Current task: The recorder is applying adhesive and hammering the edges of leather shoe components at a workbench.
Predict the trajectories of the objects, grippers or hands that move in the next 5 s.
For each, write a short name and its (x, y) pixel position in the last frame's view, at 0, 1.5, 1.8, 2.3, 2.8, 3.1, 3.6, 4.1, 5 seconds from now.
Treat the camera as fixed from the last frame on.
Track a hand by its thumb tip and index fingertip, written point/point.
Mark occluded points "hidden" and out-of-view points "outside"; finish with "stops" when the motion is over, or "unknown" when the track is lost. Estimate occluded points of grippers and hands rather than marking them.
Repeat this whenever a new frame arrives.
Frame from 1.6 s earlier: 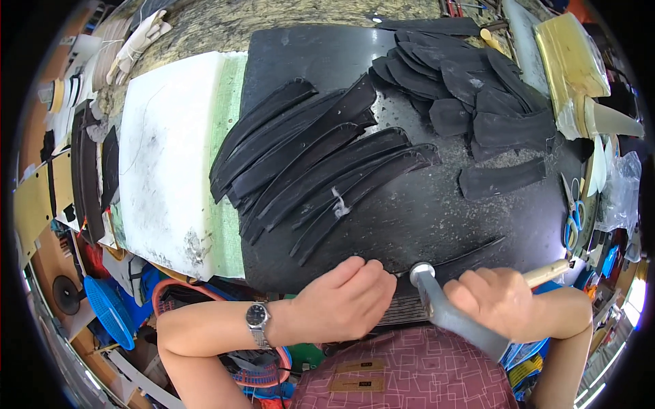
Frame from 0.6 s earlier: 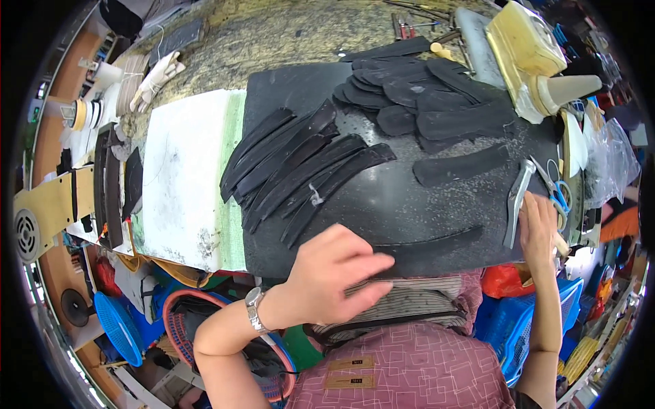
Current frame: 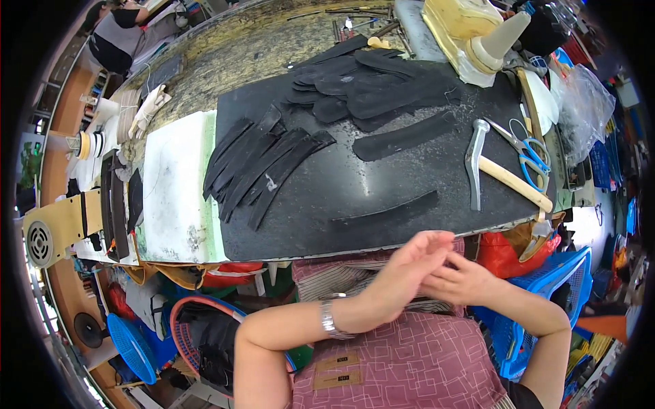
wooden-handled metal hammer: (489, 168) (465, 228) (461, 202) (471, 182) (453, 195) (451, 198) (464, 179) (444, 201) (445, 196)
black leather strip: (385, 218) (414, 229) (415, 224) (417, 227) (414, 229) (420, 220) (415, 216) (420, 223) (423, 221)
left hand: (441, 255)/(449, 243) (412, 209)/(419, 189) (410, 213)/(419, 196) (401, 224)/(410, 204) (401, 228)/(413, 205) (399, 229)/(411, 207) (395, 229)/(407, 211) (404, 231)/(406, 213) (407, 233)/(409, 215)
right hand: (437, 291)/(425, 280) (457, 249)/(449, 226) (464, 229)/(455, 203) (472, 219)/(462, 193) (465, 220)/(456, 197) (466, 226)/(453, 200) (470, 220)/(459, 189) (460, 225)/(448, 199) (466, 223)/(448, 197)

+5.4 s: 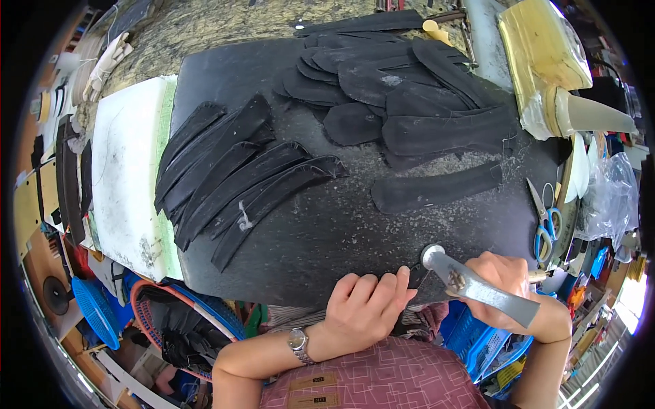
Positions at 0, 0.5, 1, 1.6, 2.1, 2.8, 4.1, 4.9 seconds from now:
wooden-handled metal hammer: (471, 284) (459, 305) (468, 300) (450, 306) (521, 292) (474, 309) (435, 304) (384, 320)
black leather strip: (422, 291) (422, 295) (422, 291) (445, 292) (463, 293) (446, 288) (377, 295) (333, 296)
left hand: (407, 292)/(408, 274) (407, 283)/(414, 270) (398, 292)/(411, 277) (404, 296)/(410, 280) (442, 287)/(448, 277) (409, 288)/(432, 265) (345, 303)/(363, 275) (316, 308)/(321, 281)
right hand: (465, 299)/(463, 274) (460, 308)/(460, 284) (466, 306)/(464, 280) (456, 305)/(456, 282) (494, 299)/(507, 289) (480, 305)/(486, 290) (439, 307)/(437, 287) (399, 313)/(390, 294)

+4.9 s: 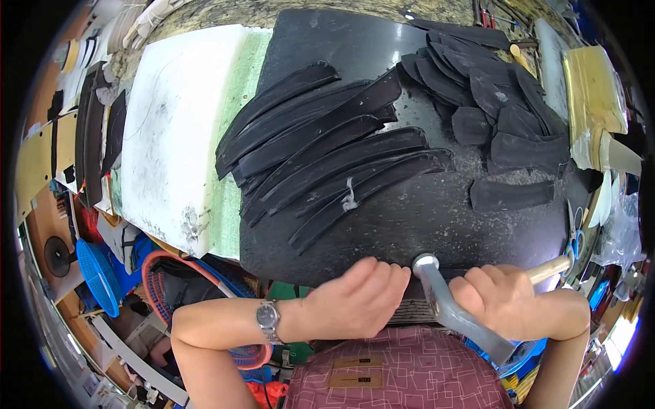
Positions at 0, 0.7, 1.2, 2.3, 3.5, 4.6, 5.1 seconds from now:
wooden-handled metal hammer: (453, 311) (454, 288) (568, 265) (531, 298) (502, 307) (532, 234) (520, 255)
black leather strip: (418, 286) (412, 274) (357, 166) stops
black leather strip: (512, 195) (512, 195) (503, 207) (505, 280) (483, 280) (460, 248) (455, 246)
left hand: (383, 299)/(395, 271) (398, 284)/(386, 293) (499, 239)/(514, 219) (483, 276)/(501, 264) (447, 288)/(467, 268) (428, 283)/(445, 269) outside
right hand: (464, 305)/(464, 286) (453, 288)/(451, 267) (551, 266)/(560, 261) (523, 308)/(532, 286) (509, 306)/(513, 287) (509, 246)/(512, 233) (492, 260)/(507, 248)

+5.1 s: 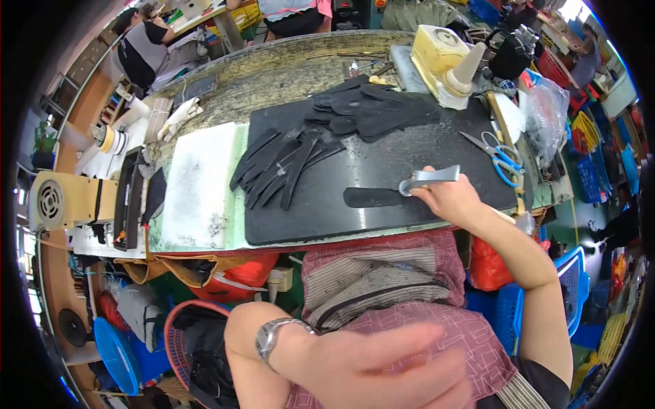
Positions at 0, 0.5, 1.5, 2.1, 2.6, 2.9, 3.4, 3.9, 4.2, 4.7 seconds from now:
wooden-handled metal hammer: (434, 179) (423, 156) (409, 140) (410, 133) (420, 148) (420, 167) (461, 203) (460, 201) (457, 197) (445, 210)
black leather strip: (381, 197) (378, 191) (373, 179) (377, 178) (384, 161) (385, 170) (407, 202) (416, 198) (415, 200) (406, 205)
left hand: (448, 401)/outside (393, 224)/(375, 187) (395, 215)/(373, 182) (388, 202)/(372, 202) (377, 170)/(374, 163) (379, 177)/(379, 173) (395, 204)/(392, 201) (398, 214)/(405, 202) (400, 225)/(406, 208) (386, 234)/(395, 211)
right hand: (413, 192)/(423, 182) (416, 171)/(417, 167) (404, 149)/(413, 145) (407, 144)/(415, 141) (411, 162)/(418, 159) (411, 181)/(414, 172) (450, 216)/(453, 206) (456, 209)/(451, 190) (454, 206)/(447, 186) (446, 215)/(438, 198)

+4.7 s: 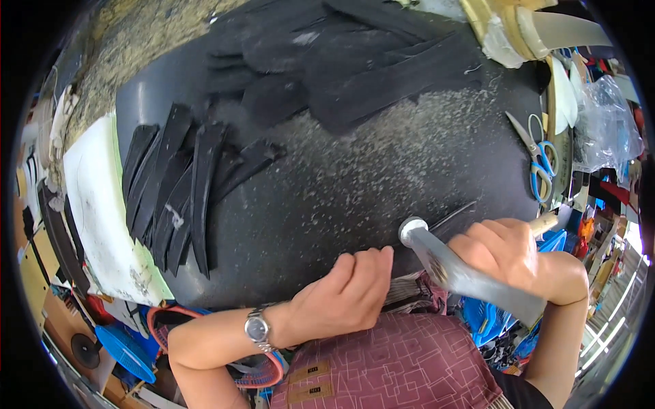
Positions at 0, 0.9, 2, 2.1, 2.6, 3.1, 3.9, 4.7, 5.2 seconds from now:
wooden-handled metal hammer: (461, 275) (416, 296) (441, 241) (446, 257) (442, 281) (444, 262) (435, 268) (437, 263) (449, 273)
black leather strip: (404, 258) (395, 256) (388, 261) (379, 273) (380, 277) (400, 267) (378, 282) (385, 282) (386, 282)
left hand: (367, 281)/(383, 252) (333, 292)/(348, 270) (359, 278)/(362, 261) (365, 280)/(365, 245) (368, 248)/(383, 223) (374, 266)/(376, 246) (360, 273)/(371, 252) (366, 277)/(373, 258) (375, 263)/(371, 253)
right hand: (458, 275)/(456, 253) (419, 291)/(411, 272) (417, 249)/(423, 232) (430, 275)/(433, 256) (440, 282)/(437, 259) (446, 264)/(440, 236) (438, 277)/(430, 242) (438, 273)/(425, 241) (445, 276)/(437, 254)

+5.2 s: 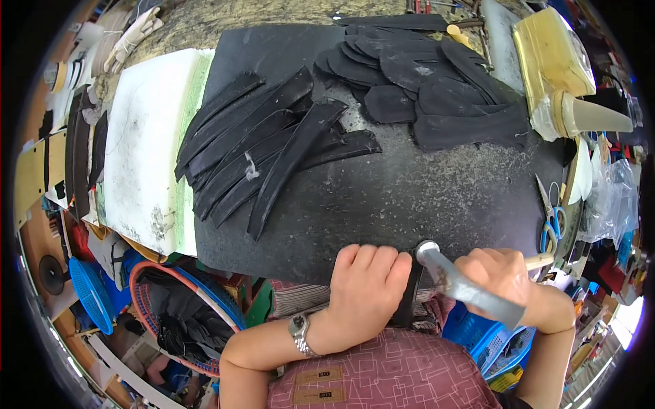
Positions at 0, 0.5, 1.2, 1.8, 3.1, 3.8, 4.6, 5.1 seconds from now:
wooden-handled metal hammer: (465, 287) (480, 297) (474, 300) (489, 296) (454, 285) (426, 272) (405, 272) (453, 236)
black leather strip: (410, 288) (441, 274) (439, 275) (412, 245) (404, 262) (372, 258) (368, 267) (358, 231)
left hand: (403, 270)/(403, 260) (427, 270)/(439, 256) (421, 278)/(437, 259) (427, 276)/(447, 256) (369, 258)/(392, 234) (339, 263)/(353, 237) (339, 276)/(343, 247) (320, 248)/(302, 270)
right hand: (460, 292)/(459, 269) (476, 298)/(483, 280) (476, 298)/(480, 279) (493, 292)/(497, 278) (464, 277)/(462, 252) (432, 263)/(428, 239) (410, 267)/(398, 239) (441, 239)/(439, 221)

